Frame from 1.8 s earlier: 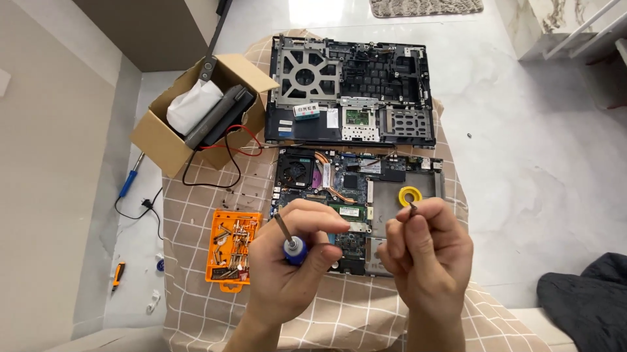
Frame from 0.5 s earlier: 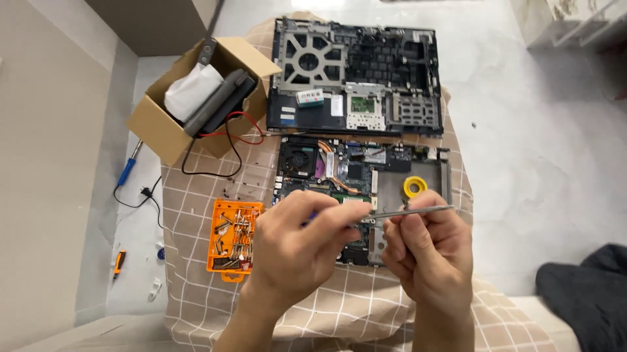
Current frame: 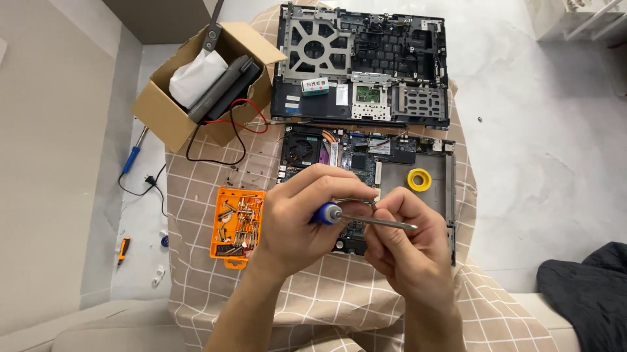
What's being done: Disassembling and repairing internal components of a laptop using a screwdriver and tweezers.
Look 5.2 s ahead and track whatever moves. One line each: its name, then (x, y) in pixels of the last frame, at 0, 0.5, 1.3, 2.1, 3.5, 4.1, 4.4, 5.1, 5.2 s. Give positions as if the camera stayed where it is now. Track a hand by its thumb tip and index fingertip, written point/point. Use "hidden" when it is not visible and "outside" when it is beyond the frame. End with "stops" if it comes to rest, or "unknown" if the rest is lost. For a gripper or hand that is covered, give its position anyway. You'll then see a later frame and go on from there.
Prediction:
blue-handled screwdriver: (335, 214) (319, 227) (313, 245) (294, 247) (335, 272) (316, 259) (311, 236) (296, 231) (294, 228)
metal tweezers: (376, 209) (376, 214) (394, 250) (393, 252) (404, 248) (378, 240) (381, 242) (387, 249) (384, 252)
left hand: (365, 206)/(366, 195) (367, 222)/(354, 205) (369, 256)/(358, 243) (363, 249)/(343, 236) (365, 225)/(359, 222) (354, 243)/(358, 227) (349, 245)/(350, 235) (353, 246)/(354, 227) (352, 247)/(354, 230)
right hand: (379, 215)/(374, 220) (374, 223)/(373, 225) (367, 255)/(382, 235) (375, 246)/(380, 243) (385, 241)/(394, 237) (373, 236)/(370, 237) (365, 245)/(362, 246) (378, 243)/(383, 241) (381, 244)/(386, 244)

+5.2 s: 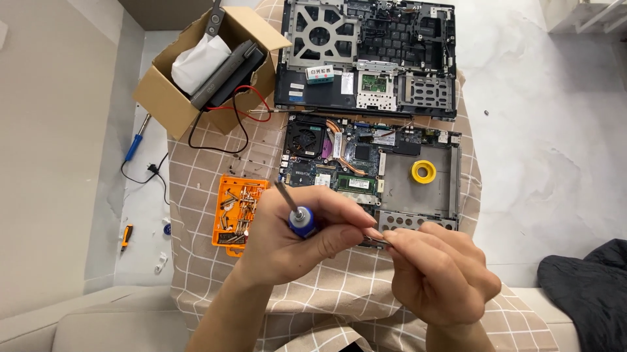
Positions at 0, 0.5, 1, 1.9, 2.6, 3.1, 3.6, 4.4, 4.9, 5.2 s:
blue-handled screwdriver: (300, 217) (291, 247) (293, 230) (312, 197) (308, 196) (308, 196) (308, 196) (318, 179) (323, 177) (306, 185)
metal tweezers: (392, 245) (383, 247) (389, 251) (398, 210) (392, 173) (381, 172) (353, 187) (361, 185) (394, 162) (403, 171)
left hand: (359, 239)/(362, 222) (354, 248)/(352, 216) (353, 253)/(361, 222) (304, 201)/(311, 185) unknown
right hand: (389, 237)/(394, 236) (382, 242)/(383, 237) (388, 244)/(390, 245) (402, 205)/(394, 209) (390, 170)/(389, 166) (380, 171)/(380, 165) (342, 185)/(342, 179) (355, 182)/(352, 175) (377, 174)/(375, 168) (391, 186)/(384, 182)

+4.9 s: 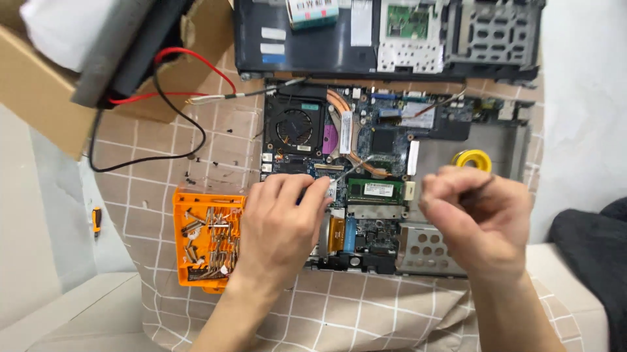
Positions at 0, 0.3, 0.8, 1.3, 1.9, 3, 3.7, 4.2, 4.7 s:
blue-handled screwdriver: (321, 188) (297, 190) stops
metal tweezers: (472, 194) (542, 289) outside hidden outside (465, 177) (469, 164) (604, 115) (542, 147)
left hand: (324, 196)/(324, 178) (470, 339)/(491, 339) unknown
right hand: (430, 211)/(430, 204) (502, 317)/(482, 300) outside unknown

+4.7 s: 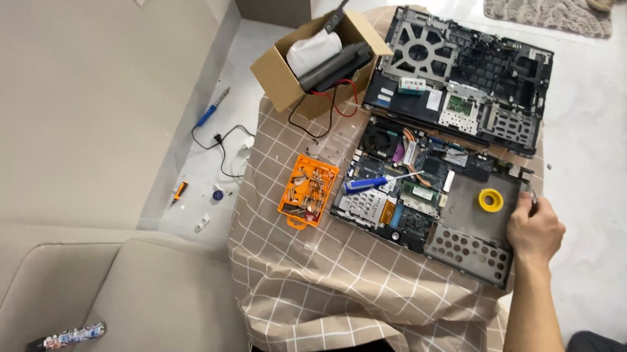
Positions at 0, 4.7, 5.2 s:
metal tweezers: (533, 199) (460, 247) (497, 250)
small white and teal rosin box: (412, 86) (431, 257) (466, 239)
right hand: (529, 198)/(527, 202) (431, 271)/(453, 252) (469, 256)/(488, 250)

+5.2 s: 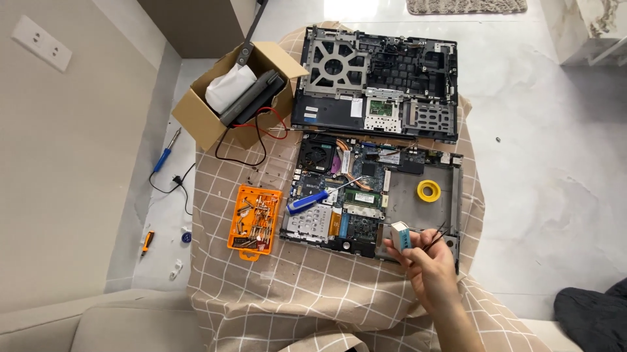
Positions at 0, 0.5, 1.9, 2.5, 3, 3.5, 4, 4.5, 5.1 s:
metal tweezers: (433, 241) (433, 247) (423, 220) (431, 183) (439, 143) (458, 152) (436, 151) (420, 173) (419, 187)
small white and teal rosin box: (403, 237) (402, 240) (397, 212) (353, 152) (398, 120) (387, 131) (384, 136) (352, 106) (345, 104)
open cardboard box with equipment and leads: (237, 95) (237, 95) (245, 73) (246, 79) stops
right hand: (409, 252)/(426, 242) (405, 254)/(419, 244) (394, 226)/(401, 208) (375, 209)/(420, 207) (396, 141)/(436, 143) (405, 164)/(443, 153) (401, 163)/(425, 152) (396, 181)/(415, 170) (421, 188)/(406, 196)

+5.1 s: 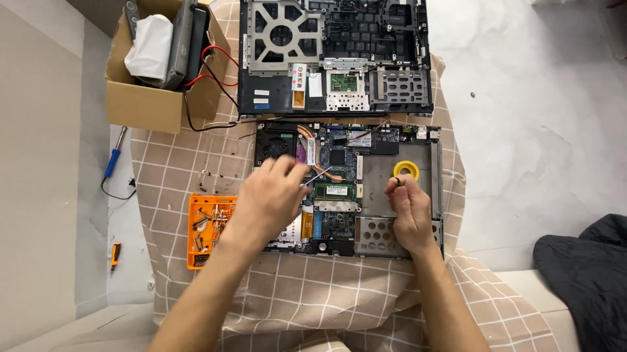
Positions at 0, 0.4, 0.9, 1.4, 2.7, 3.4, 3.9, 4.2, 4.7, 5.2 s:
blue-handled screwdriver: (305, 184) (300, 177) (297, 179) (272, 195) (281, 219) (275, 216) stops
metal tweezers: (398, 183) (380, 189) (377, 186) (360, 173) (407, 184) (398, 184) (392, 185) stops
left hand: (304, 187)/(305, 168) (286, 190)/(301, 175) (287, 189)/(310, 174) (275, 203)/(284, 187) (285, 225)/(290, 205) (279, 221)/(282, 203) stops
right hand: (401, 185)/(383, 195) (379, 188)/(369, 198) (372, 184)/(370, 196) (348, 176)/(359, 169) (396, 181)/(409, 176) (390, 187)/(396, 184) (391, 188)/(394, 180) stops

